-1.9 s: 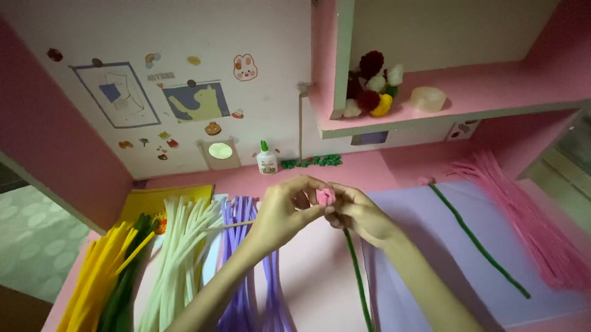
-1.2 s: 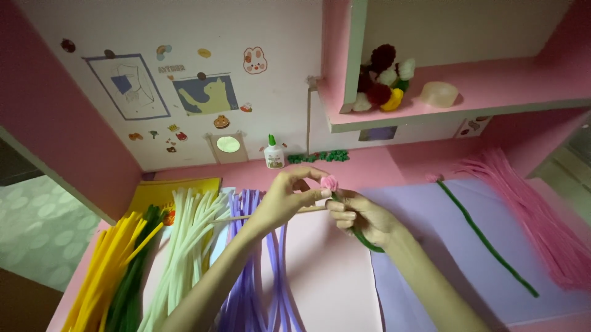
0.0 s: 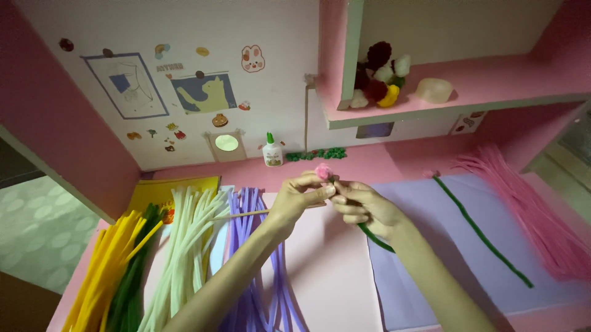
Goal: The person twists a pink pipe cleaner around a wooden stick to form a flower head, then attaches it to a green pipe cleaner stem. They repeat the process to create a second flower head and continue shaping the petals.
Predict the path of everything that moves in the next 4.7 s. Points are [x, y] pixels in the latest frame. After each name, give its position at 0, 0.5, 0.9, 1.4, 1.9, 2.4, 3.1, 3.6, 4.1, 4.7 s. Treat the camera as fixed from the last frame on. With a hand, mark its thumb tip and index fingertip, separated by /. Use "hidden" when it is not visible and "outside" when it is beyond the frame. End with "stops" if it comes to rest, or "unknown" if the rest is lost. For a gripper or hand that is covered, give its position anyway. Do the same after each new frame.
pink pipe cleaner flower with green stem: [344, 200] [330, 202] [354, 225] [368, 242] [356, 193] [351, 189] [366, 240] [361, 199] [370, 233] [372, 242]
left hand: [336, 190]/[335, 180] [300, 155]/[295, 162] [328, 178]/[319, 187] [360, 209]/[347, 205] [355, 206]/[348, 185] [347, 192]/[344, 187] [357, 207]/[354, 202] [351, 199]/[350, 207] [360, 206]/[360, 190] [354, 211]/[352, 211]
right hand: [335, 186]/[329, 191] [361, 240]/[354, 248] [393, 240]/[387, 231] [347, 197]/[340, 185] [362, 195]/[353, 198] [355, 198]/[356, 192] [366, 199]/[342, 187] [363, 199]/[348, 182] [372, 198]/[349, 213] [366, 206]/[370, 224]

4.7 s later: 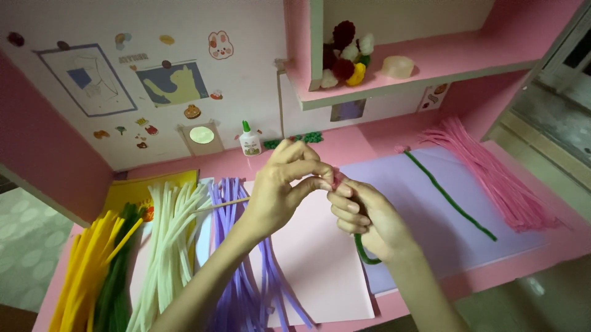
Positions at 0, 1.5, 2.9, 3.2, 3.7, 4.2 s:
pink pipe cleaner flower with green stem: [351, 207] [361, 215] [342, 191] [342, 192] [342, 184] [358, 187]
left hand: [332, 179]/[330, 179] [331, 176]/[336, 173] [334, 186]/[342, 174] [336, 188]/[343, 181] [322, 170]/[332, 158] [364, 207]/[360, 164]
right hand: [344, 176]/[348, 193] [348, 184]/[347, 207] [341, 185]/[339, 206] [343, 183]/[342, 204] [343, 182]/[340, 192] [345, 185]/[341, 180]

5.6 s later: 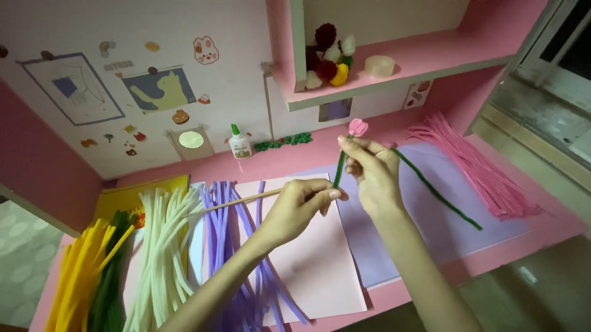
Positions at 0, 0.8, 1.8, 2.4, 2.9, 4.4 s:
pink pipe cleaner flower with green stem: [338, 177] [353, 204] [330, 223] [341, 229] [315, 204] [349, 207]
pink pipe cleaner flower with green stem: [432, 187] [432, 187] [399, 183] [355, 217] [336, 195] [346, 202]
left hand: [340, 191]/[344, 200] [338, 224]/[342, 221] [327, 190]/[333, 199] [332, 190]/[336, 182] [323, 190]/[327, 186] [333, 198]/[337, 195]
right hand: [340, 140]/[344, 142] [370, 161]/[369, 160] [388, 173]/[385, 168] [333, 187]/[332, 194] [339, 192]/[339, 199] [349, 203]/[341, 213]

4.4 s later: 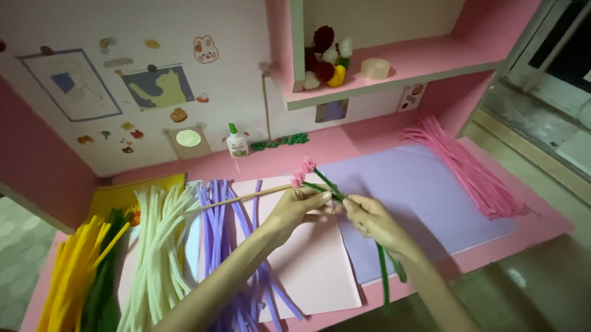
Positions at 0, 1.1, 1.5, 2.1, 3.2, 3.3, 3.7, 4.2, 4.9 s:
pink pipe cleaner flower with green stem: [346, 205] [425, 177] [422, 173] stops
pink pipe cleaner flower with green stem: [344, 199] [432, 175] stops
pink pipe cleaner: hidden hidden hidden hidden [359, 193] [357, 194] [364, 215] [328, 233] [327, 229]
wooden stick: [239, 198] [239, 198] [239, 198] [239, 198] [239, 198] [239, 198] [239, 198] [241, 196] [255, 181]
left hand: [331, 196]/[335, 193] [332, 209]/[338, 211] [316, 195]/[320, 197] [313, 209]/[317, 206] [314, 190]/[323, 169] [311, 194]/[314, 191] [307, 214]/[303, 213] [259, 194]/[258, 183] [283, 167]/[282, 174]
right hand: [346, 201]/[338, 211] [408, 171]/[423, 157] [327, 188]/[325, 182] [392, 167]/[394, 164] [381, 192]/[381, 191] [378, 195]/[376, 196] [318, 213]/[319, 208] [287, 179]/[283, 183] [289, 177]/[285, 182]

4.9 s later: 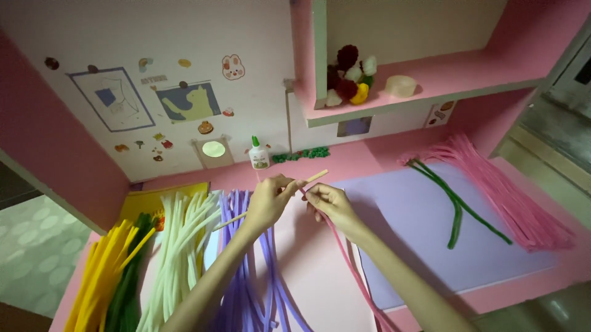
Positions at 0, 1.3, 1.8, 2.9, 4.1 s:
pink pipe cleaner: [344, 249] [356, 240] [319, 192] [313, 197] [318, 199]
wooden stick: [272, 199] [275, 197] [273, 208] [286, 203] [294, 203]
left hand: [301, 183]/[301, 190] [299, 187]/[295, 191] [308, 213]/[307, 210] [307, 192]/[307, 193] [316, 195]/[314, 195]
right hand: [307, 193]/[303, 198] [321, 202]/[321, 213] [328, 184]/[323, 188] [320, 206]/[313, 204] [313, 199]/[313, 201]

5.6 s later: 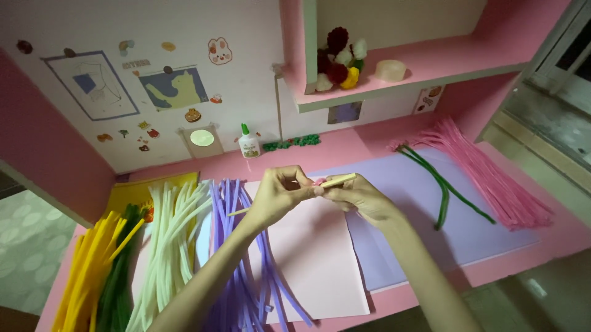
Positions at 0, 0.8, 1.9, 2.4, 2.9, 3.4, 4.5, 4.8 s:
pink pipe cleaner: [320, 183] [335, 187] [316, 170] [320, 175] [321, 177] [325, 198] [324, 176] [326, 179]
left hand: [320, 192]/[314, 188] [327, 206]/[322, 199] [319, 178]/[310, 175] [323, 182]/[315, 180] [327, 186]/[319, 180] [321, 197]/[314, 192] [326, 184]/[318, 180] [332, 186]/[323, 182]
right hand: [319, 191]/[319, 193] [341, 176]/[348, 189] [342, 186]/[323, 182] [353, 197]/[323, 187] [354, 192]/[327, 187] [338, 194]/[342, 211] [327, 189]/[328, 184] [333, 191]/[326, 191]

